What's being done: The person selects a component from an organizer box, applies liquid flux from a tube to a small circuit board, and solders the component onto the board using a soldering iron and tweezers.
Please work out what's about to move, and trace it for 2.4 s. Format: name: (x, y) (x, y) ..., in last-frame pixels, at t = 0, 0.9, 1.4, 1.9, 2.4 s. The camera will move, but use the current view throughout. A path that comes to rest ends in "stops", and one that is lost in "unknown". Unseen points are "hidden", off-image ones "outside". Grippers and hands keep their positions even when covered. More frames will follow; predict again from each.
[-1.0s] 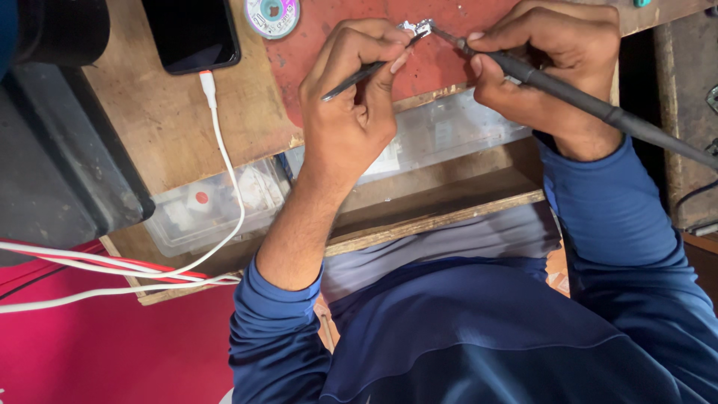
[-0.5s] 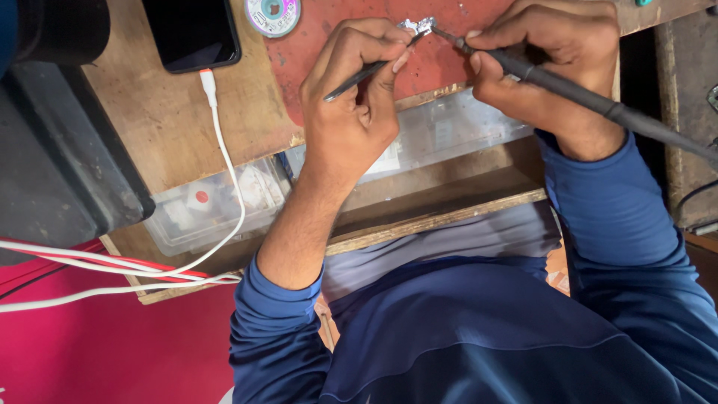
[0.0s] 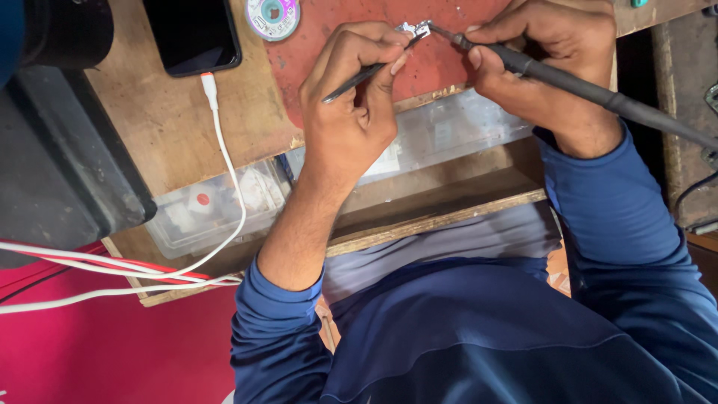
dark gray soldering iron: (577, 86) (575, 87) (579, 87) (573, 105) (579, 90)

